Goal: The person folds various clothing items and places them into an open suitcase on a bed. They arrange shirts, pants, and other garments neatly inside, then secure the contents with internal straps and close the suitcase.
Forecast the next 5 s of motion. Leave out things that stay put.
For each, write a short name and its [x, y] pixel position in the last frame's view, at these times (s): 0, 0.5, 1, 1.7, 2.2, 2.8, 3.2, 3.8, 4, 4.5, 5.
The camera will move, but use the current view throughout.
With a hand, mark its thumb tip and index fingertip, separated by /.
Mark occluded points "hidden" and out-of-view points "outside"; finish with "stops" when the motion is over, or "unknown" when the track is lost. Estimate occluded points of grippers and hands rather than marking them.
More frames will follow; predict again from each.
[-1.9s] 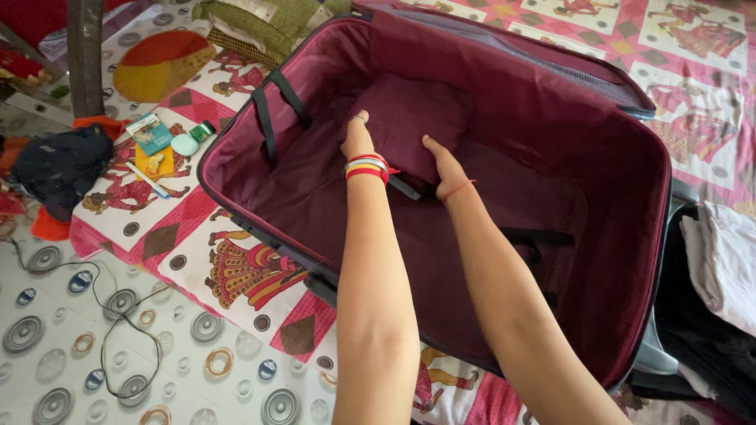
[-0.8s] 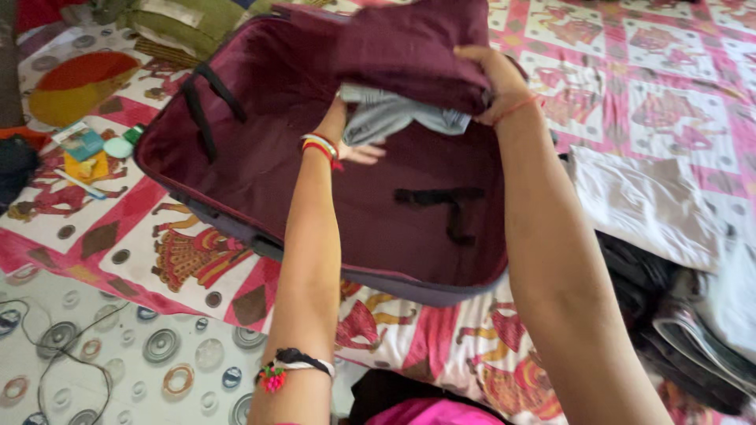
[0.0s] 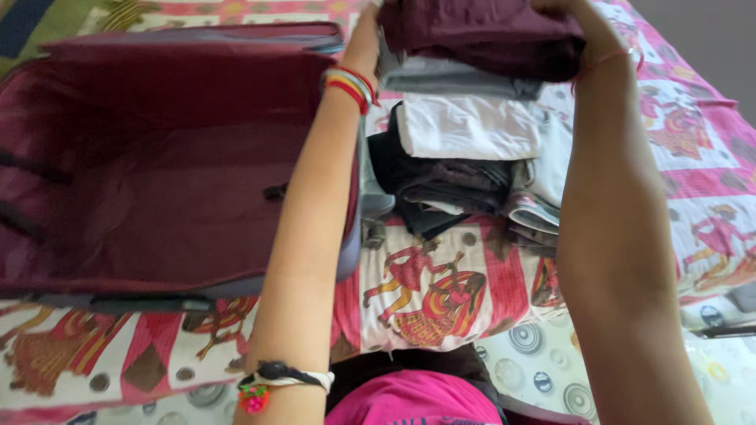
maroon folded garment: [482, 35] [454, 100] [475, 104] [477, 104] [475, 104] [465, 120] [467, 128] [467, 130] [467, 135] [473, 110] [470, 124]
light blue folded jeans: [461, 78] [433, 146] [412, 139] [412, 139] [412, 139] [412, 139] [412, 139] [412, 139] [412, 139] [400, 145] [406, 167]
left hand: [373, 3]/[398, 11] [416, 99]/[388, 109] [441, 101]/[415, 108] [436, 105]/[419, 101] [434, 106]/[392, 104] [417, 138]/[398, 147] [416, 155]/[390, 158] [418, 154]/[390, 160] [414, 157]/[391, 163] [398, 144]/[391, 155] [398, 150]/[397, 164]
right hand: [538, 21]/[535, 20] [476, 93]/[485, 65] [445, 99]/[456, 77] [442, 101]/[455, 78] [442, 105]/[453, 81] [426, 120]/[444, 89] [428, 124]/[446, 91] [429, 127]/[448, 96] [429, 136]/[447, 105] [420, 167]/[445, 97] [434, 155]/[440, 127]

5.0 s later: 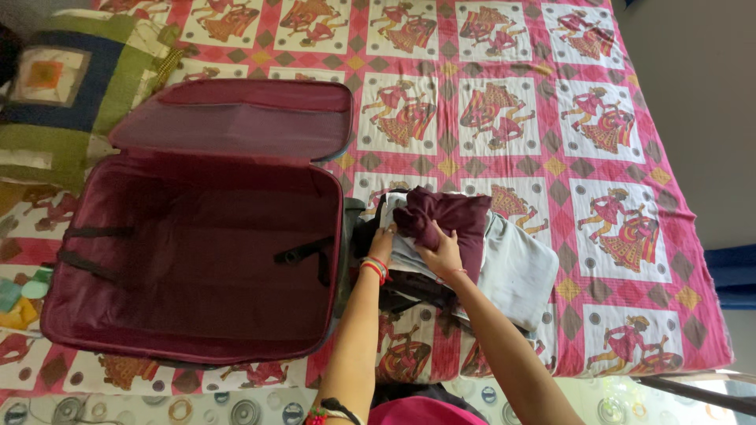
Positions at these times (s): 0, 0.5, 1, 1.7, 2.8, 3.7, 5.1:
maroon folded garment: [449, 224] [459, 216] [452, 219] [449, 217] [544, 184] [481, 237] [507, 252]
light blue folded jeans: [399, 234] [412, 236] [406, 230] [413, 236] [493, 187] [441, 232] [440, 232]
white folded shirt: hidden hidden hidden hidden [425, 222] [404, 219] [229, 241]
left hand: [394, 222]/[394, 227] [398, 230]/[397, 225] [401, 230]/[396, 224] [398, 244]/[391, 227] [392, 243]/[372, 229] [401, 232]/[402, 225] [230, 250]/[237, 233]
right hand: [416, 248]/[426, 221] [446, 234]/[447, 227] [469, 221]/[457, 222] [447, 229]/[450, 227] [505, 207]/[514, 194] [452, 284]/[476, 239] [279, 242]/[285, 233]

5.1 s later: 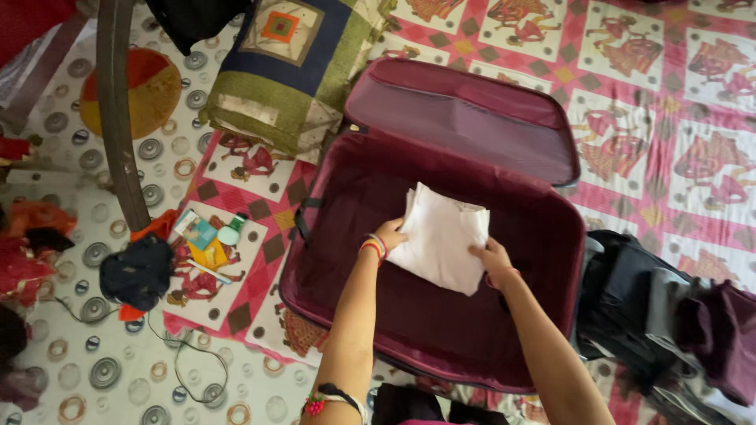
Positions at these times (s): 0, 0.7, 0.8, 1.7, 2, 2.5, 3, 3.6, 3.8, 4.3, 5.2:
maroon folded garment: [721, 331] [721, 331] [721, 331] [721, 331] [721, 331] [701, 314] [687, 301] [714, 298] [681, 270] [577, 246] [448, 223]
white folded shirt: [439, 238] [381, 206] [376, 204] [381, 194] stops
left hand: [408, 237]/[412, 219] [357, 225]/[350, 194] [373, 233]/[373, 200] [504, 234]/[511, 211] [598, 257]/[618, 233] [654, 292]/[638, 272] [649, 278]/[643, 276] [654, 275]/[652, 269] [646, 255]/[649, 254] [538, 236]/[532, 227] [420, 209]/[418, 196]
right hand: [469, 246]/[469, 236] [411, 222]/[426, 196] [407, 230]/[409, 201] [512, 239]/[513, 211] [613, 265]/[623, 238] [652, 302]/[698, 296] [660, 306]/[662, 293] [736, 304]/[722, 296] [739, 296]/[724, 285] [637, 253]/[621, 234] [479, 234]/[482, 225]

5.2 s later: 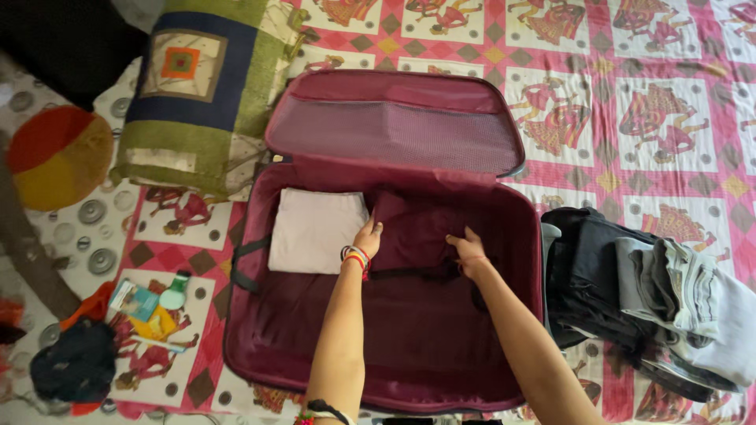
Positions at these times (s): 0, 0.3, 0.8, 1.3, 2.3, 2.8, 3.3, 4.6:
maroon folded garment: [413, 231] [412, 228] [414, 227] [396, 217] stops
light blue folded jeans: [667, 283] [667, 283] [667, 283] [667, 283] [652, 268] [652, 249] [591, 244] [439, 248]
left hand: [381, 222]/[377, 206] [380, 228]/[366, 199] [424, 247]/[431, 222] [539, 230]/[554, 196] [604, 265]/[584, 262] [616, 225]/[611, 226] [533, 193]/[536, 186] [418, 241]/[413, 229]
right hand: [449, 237]/[451, 225] [446, 231]/[461, 209] [430, 253]/[427, 225] [540, 240]/[548, 205] [607, 288]/[647, 252] [658, 267]/[676, 238] [682, 246]/[660, 209] [454, 288]/[457, 286]

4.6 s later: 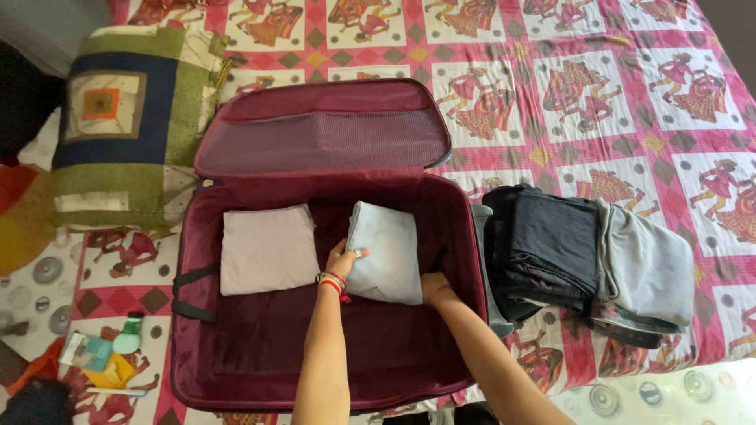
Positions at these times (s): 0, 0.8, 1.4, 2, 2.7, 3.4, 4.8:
light blue folded jeans: [385, 253] [413, 250] [414, 242] [415, 248] [402, 247] [417, 236] [428, 233]
black folded garment: [552, 236] [552, 236] [552, 236] [552, 236] [552, 236] [552, 236] [518, 221]
black buckle straps: [439, 262] [469, 250] [474, 250] [469, 256] [477, 250] stops
left hand: [365, 249]/[361, 239] [391, 246]/[389, 237] [392, 241]/[390, 232] [392, 245]/[390, 237] [380, 248]/[380, 242] [409, 252]/[385, 219] [510, 237]/[483, 231]
right hand: [413, 288]/[417, 285] [500, 262]/[491, 245] [497, 252]/[498, 245] [486, 256]/[484, 251] [419, 243]/[439, 217] [428, 263]/[417, 237] [530, 287]/[533, 237]

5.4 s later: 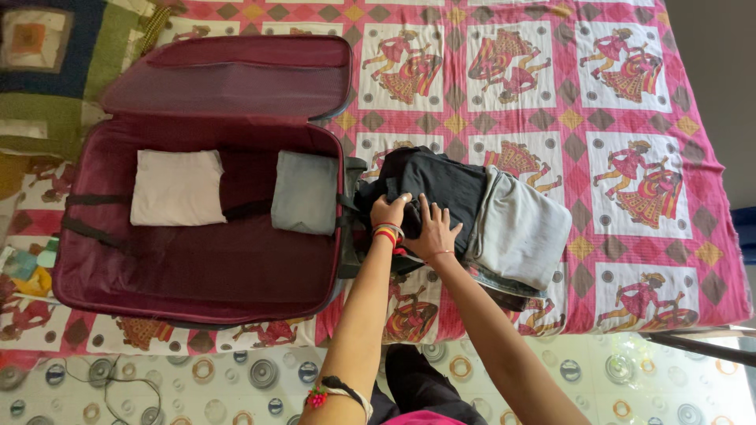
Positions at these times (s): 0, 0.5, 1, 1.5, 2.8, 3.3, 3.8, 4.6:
black folded garment: [439, 198] [440, 201] [431, 197] [431, 200] [333, 214] [274, 253] [295, 268] [270, 265]
left hand: [407, 195]/[396, 200] [390, 205]/[387, 214] [397, 224]/[385, 222] [405, 207]/[404, 210] [310, 204]/[316, 188] [259, 234]/[237, 216] [273, 267]/[260, 234] [348, 197]/[348, 169]
right hand: [401, 244]/[423, 197] [404, 224]/[419, 190] [428, 213]/[431, 191] [423, 223]/[428, 195] [427, 180]/[386, 178] [314, 258]/[315, 241] [338, 277]/[347, 257] [351, 207]/[354, 178]

